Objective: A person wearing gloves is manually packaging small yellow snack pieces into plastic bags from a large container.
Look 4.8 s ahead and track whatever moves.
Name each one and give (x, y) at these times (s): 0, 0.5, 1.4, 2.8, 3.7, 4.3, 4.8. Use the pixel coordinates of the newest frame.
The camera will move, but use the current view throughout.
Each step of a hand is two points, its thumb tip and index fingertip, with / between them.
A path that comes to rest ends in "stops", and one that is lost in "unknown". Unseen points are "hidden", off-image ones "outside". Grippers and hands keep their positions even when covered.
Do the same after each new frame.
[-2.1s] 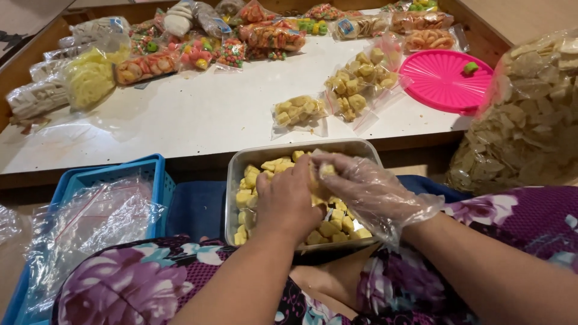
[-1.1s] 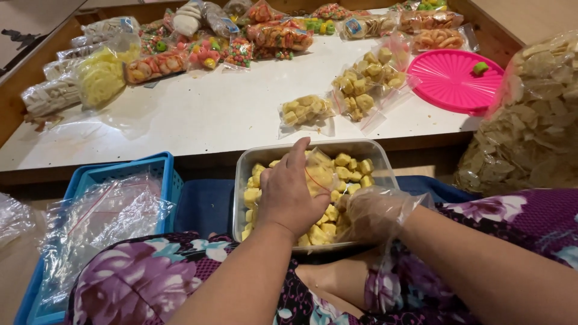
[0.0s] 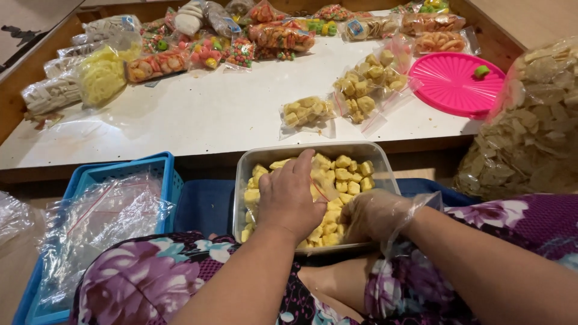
clear zip bag of yellow snack pieces: (321, 183) (316, 189) (317, 173) (334, 191) (331, 195) (331, 187) (333, 194)
handful of yellow snack pieces: (348, 215) (343, 163) hidden hidden hidden hidden hidden
left hand: (321, 201)/(310, 153) (315, 204)/(303, 160) (324, 187)/(302, 140) (337, 218)/(331, 177) (320, 203)/(326, 199) (320, 204)/(320, 171) (332, 217)/(326, 172)
right hand: (342, 239)/(347, 230) (340, 176)/(336, 170) (339, 205)/(346, 189) (319, 165)/(324, 182) (323, 179)/(323, 190) (329, 170)/(335, 181) (328, 175)/(324, 183)

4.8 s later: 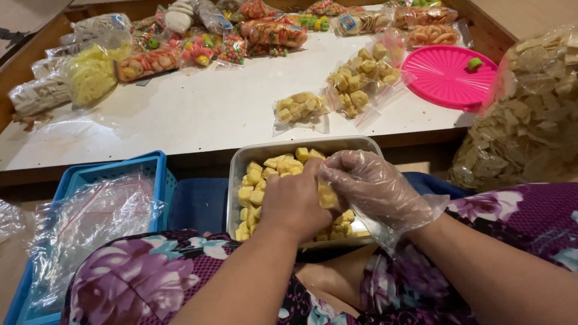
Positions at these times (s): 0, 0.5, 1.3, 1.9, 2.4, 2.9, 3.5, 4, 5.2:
clear zip bag of yellow snack pieces: (327, 190) (308, 160) (314, 168) (319, 181) (322, 185) (320, 185) (323, 188) (326, 186) (315, 164)
left hand: (327, 213)/(320, 168) (326, 181)/(299, 141) (317, 184)/(300, 140) (318, 198)/(302, 156) (323, 205)/(314, 168) (320, 202)/(309, 148) (328, 204)/(315, 144) (341, 201)/(315, 141) (314, 179)/(301, 148)
right hand: (322, 171)/(318, 179) (342, 155)/(349, 150) (331, 245)/(343, 232) (334, 199)/(336, 194) (313, 187)/(307, 173) (323, 186)/(312, 181) (319, 195)/(318, 190) (327, 185)/(320, 189) (332, 234)/(335, 227)

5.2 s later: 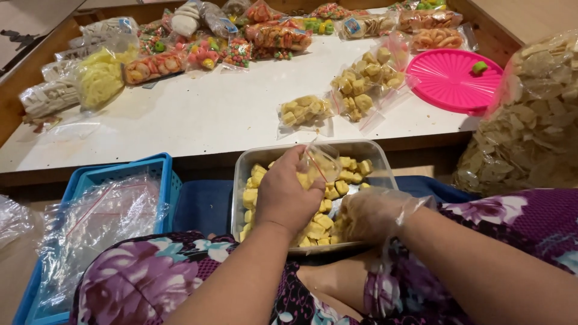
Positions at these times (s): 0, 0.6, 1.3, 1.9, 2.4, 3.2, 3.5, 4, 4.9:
clear zip bag of yellow snack pieces: (319, 167) (313, 167) (319, 179) (324, 190) (324, 189) (322, 175) (305, 164) (316, 173) (323, 183)
left hand: (318, 182)/(305, 151) (304, 183)/(295, 147) (323, 196)/(307, 161) (337, 204)/(323, 180) (341, 203)/(324, 183) (329, 194)/(319, 178) (322, 171)/(293, 135) (322, 189)/(305, 152) (337, 204)/(316, 155)
right hand: (335, 237)/(338, 230) (332, 234)/(335, 225) (326, 173)/(335, 163) (331, 185)/(330, 184) (323, 186)/(322, 181) (335, 166)/(335, 169) (332, 231)/(338, 222) (329, 181)/(329, 167) (313, 171)/(316, 179)

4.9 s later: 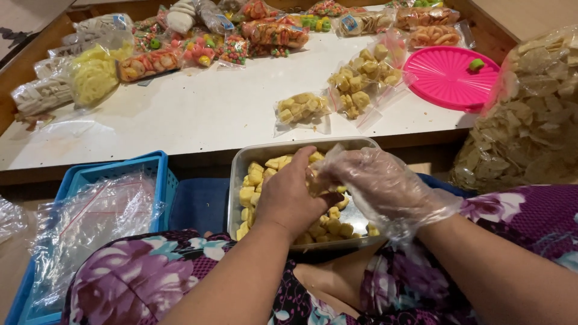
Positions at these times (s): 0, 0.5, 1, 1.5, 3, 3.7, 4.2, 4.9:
clear zip bag of yellow snack pieces: (320, 181) (325, 188) (321, 186) (321, 193) (321, 188) (320, 175) (324, 177) (322, 186)
left hand: (334, 201)/(313, 152) (347, 208)/(318, 171) (350, 212)/(326, 166) (331, 203)/(327, 177) (320, 155)/(314, 153) (302, 148)/(299, 150) (315, 151)/(306, 150) (328, 167)/(316, 156)
right hand: (309, 168)/(312, 176) (327, 155)/(330, 156) (315, 177)/(321, 174) (316, 185)/(320, 183) (338, 145)/(342, 147) (344, 139)/(350, 141) (339, 138)/(345, 144) (323, 161)/(326, 166)

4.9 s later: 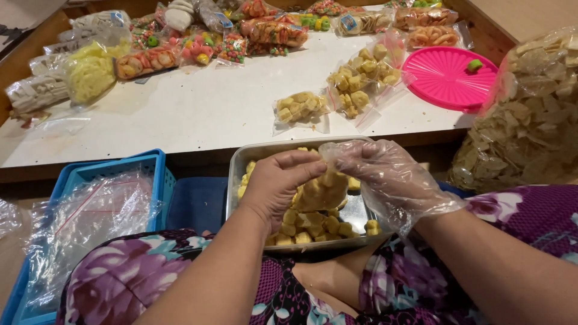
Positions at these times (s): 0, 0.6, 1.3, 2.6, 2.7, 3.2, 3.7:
clear zip bag of yellow snack pieces: (322, 185) (323, 188) (322, 185) (334, 89) stops
empty clear zip bag with red seal: hidden hidden hidden (102, 205) (102, 205) (111, 193) (334, 181)
left hand: (328, 166)/(316, 156) (325, 166)/(318, 160) (301, 149)/(297, 154) (193, 181)/(157, 175) (188, 192)/(154, 181) (180, 233)/(178, 217) (346, 201)/(339, 208)
right hand: (323, 160)/(326, 165) (320, 168)/(320, 172) (334, 151)/(330, 147) (331, 188)/(329, 180) (331, 190)/(330, 185) (323, 195)/(325, 189) (366, 204)/(326, 172)

